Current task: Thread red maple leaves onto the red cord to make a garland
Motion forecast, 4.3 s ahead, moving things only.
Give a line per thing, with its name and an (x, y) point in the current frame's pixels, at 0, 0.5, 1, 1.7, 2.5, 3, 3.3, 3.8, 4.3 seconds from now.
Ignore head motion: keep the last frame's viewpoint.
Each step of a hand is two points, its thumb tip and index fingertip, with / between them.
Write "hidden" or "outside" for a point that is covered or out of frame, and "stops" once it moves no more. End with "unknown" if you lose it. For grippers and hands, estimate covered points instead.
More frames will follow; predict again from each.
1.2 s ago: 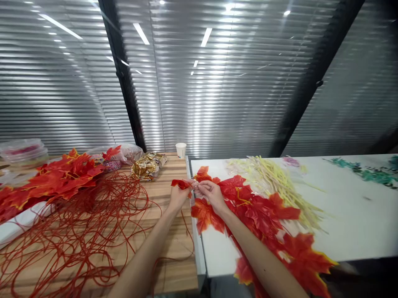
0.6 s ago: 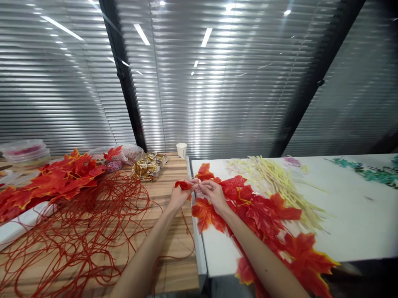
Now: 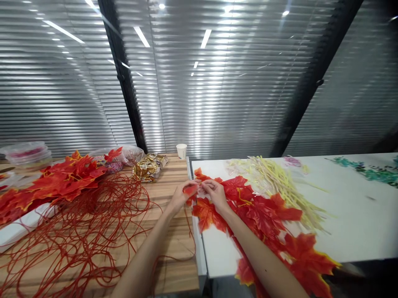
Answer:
red maple leaf sprig: (195, 186) (197, 189) (200, 192) (201, 194) (199, 189) (195, 187) (197, 189) (200, 193) (203, 193)

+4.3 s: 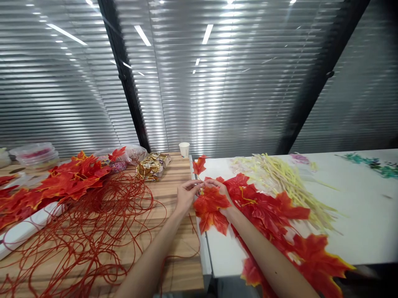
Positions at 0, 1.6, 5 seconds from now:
right hand: (206, 186)/(206, 184) (208, 178)/(205, 175) unknown

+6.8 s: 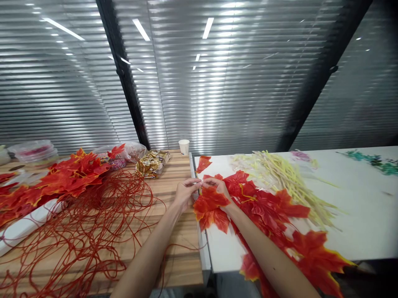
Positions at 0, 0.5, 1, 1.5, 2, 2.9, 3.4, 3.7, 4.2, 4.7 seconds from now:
red maple leaf sprig: (208, 193) (203, 190) (204, 191) (204, 190) (206, 191) (207, 192) (207, 188) (219, 179) (231, 176) (239, 178)
long red cord: (98, 225) (98, 226) (98, 224) (99, 225) (99, 225) (99, 227) (93, 228) (89, 221) (91, 226) (92, 225)
left hand: (203, 184)/(202, 182) (201, 182)/(198, 181) (201, 181)/(199, 184) (201, 181)/(199, 184) (197, 182)/(199, 185) (198, 183)/(199, 186) (196, 181)/(198, 183) (191, 178)/(192, 180) (189, 177)/(191, 179) (195, 189)/(197, 192)
right hand: (203, 184)/(202, 185) (202, 184)/(202, 184) (203, 184)/(202, 184) (202, 183)/(203, 184) (201, 185)/(199, 185) (199, 187)/(200, 187) (201, 183)/(201, 186) (214, 173)/(213, 173) (236, 168)/(236, 169) (252, 167)/(250, 169)

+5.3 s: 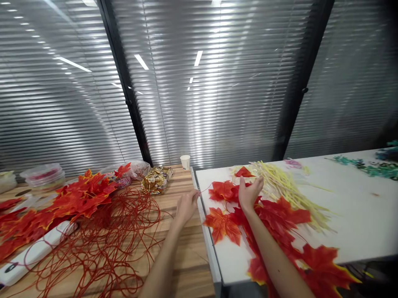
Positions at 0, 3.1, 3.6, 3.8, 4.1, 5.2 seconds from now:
red maple leaf sprig: hidden (109, 182) (105, 183) (104, 183) (78, 166) hidden
long red cord: (108, 240) (129, 231) (126, 231) (125, 233) (117, 242) (107, 247)
left hand: (197, 194)/(201, 197) (118, 186)/(110, 179) unknown
right hand: (243, 177)/(259, 173) (205, 195)/(202, 199) (205, 195)/(202, 199) (204, 196)/(202, 200) (204, 197)/(202, 200) (208, 192)/(207, 195)

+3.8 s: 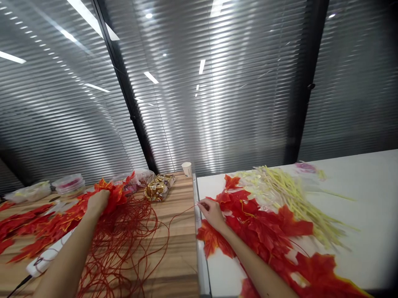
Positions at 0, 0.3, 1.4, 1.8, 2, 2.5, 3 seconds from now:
red maple leaf sprig: (110, 191) (88, 176) hidden hidden (188, 202) (188, 208) (190, 204)
long red cord: (121, 238) (115, 245) (106, 249) (111, 244) (108, 244) stops
left hand: (107, 196)/(107, 199) (86, 177)/(85, 182) unknown

